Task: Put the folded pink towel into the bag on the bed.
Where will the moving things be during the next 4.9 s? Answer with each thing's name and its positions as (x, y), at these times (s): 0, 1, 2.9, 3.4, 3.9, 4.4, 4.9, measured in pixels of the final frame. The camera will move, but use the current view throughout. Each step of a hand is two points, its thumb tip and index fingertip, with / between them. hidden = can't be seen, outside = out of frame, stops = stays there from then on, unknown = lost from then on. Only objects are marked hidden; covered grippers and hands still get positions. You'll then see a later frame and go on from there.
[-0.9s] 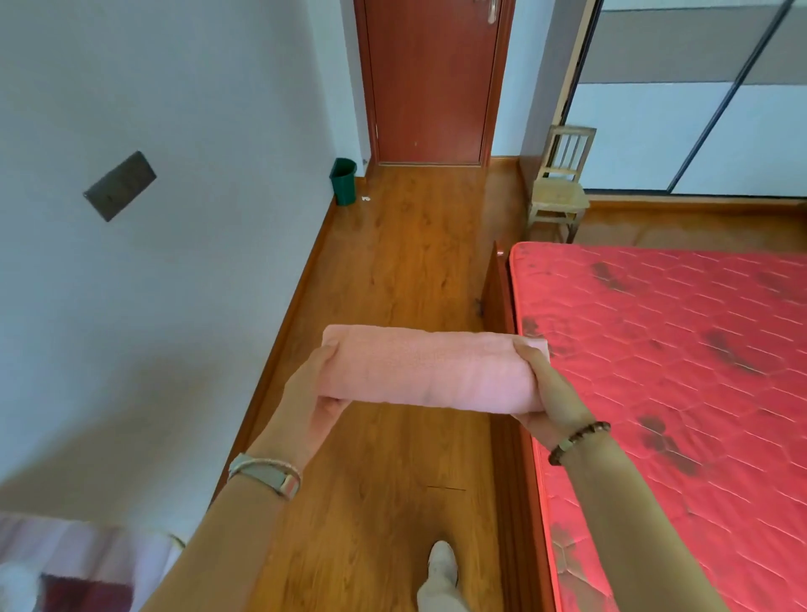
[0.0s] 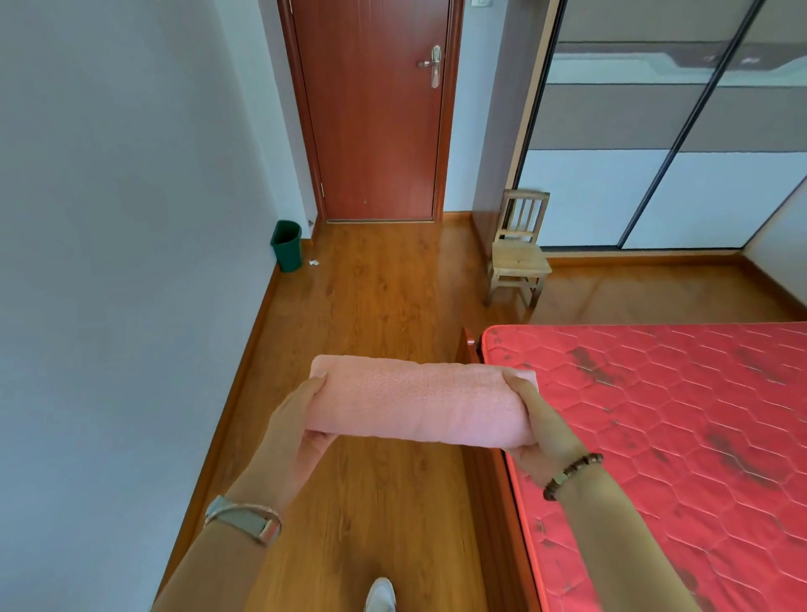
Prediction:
folded pink towel: (422, 401) (451, 188) (537, 140) (597, 135) (667, 144) (720, 143) (788, 154)
left hand: (330, 377)/(327, 373) (397, 166)/(392, 173) unknown
right hand: (505, 376)/(488, 383) (503, 173)/(493, 182) (573, 135)/(563, 144) (631, 135)/(622, 142) (699, 149)/(690, 153) (749, 152)/(740, 160) outside

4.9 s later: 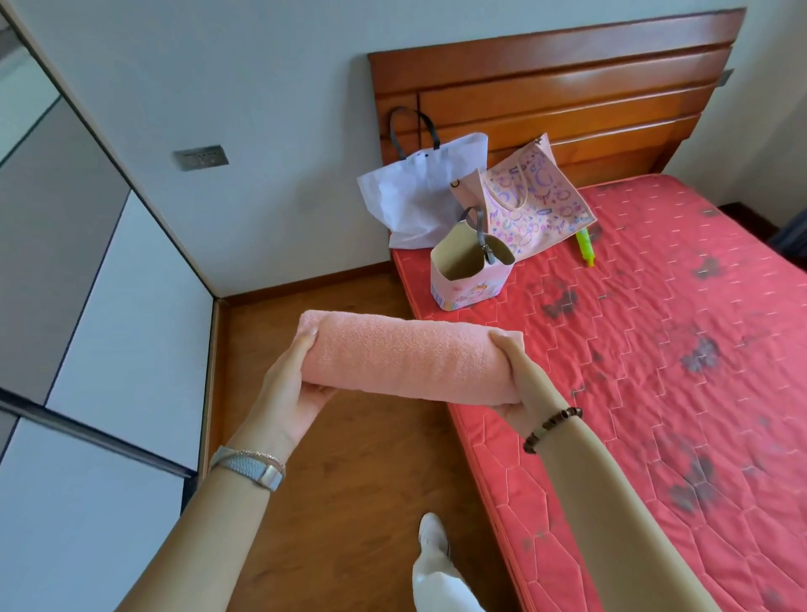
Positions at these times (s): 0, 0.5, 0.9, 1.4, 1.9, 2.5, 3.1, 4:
folded pink towel: (411, 358) (427, 261) (419, 232) (378, 206) (414, 203) (433, 210) (438, 233) (463, 249)
left hand: (318, 329)/(318, 329) (354, 232)/(352, 244) (360, 200)/(358, 213) (341, 164)/(345, 178) (386, 171)/(389, 181) (422, 175)/(421, 191) (446, 218)/(438, 243) (458, 253)/(457, 257)
right hand: (490, 334)/(481, 345) (488, 242)/(479, 252) (474, 223)/(468, 232) (428, 213)/(425, 227) (456, 213)/(451, 213) (462, 225)/(459, 227) (436, 247)/(436, 236) (452, 255)/(461, 260)

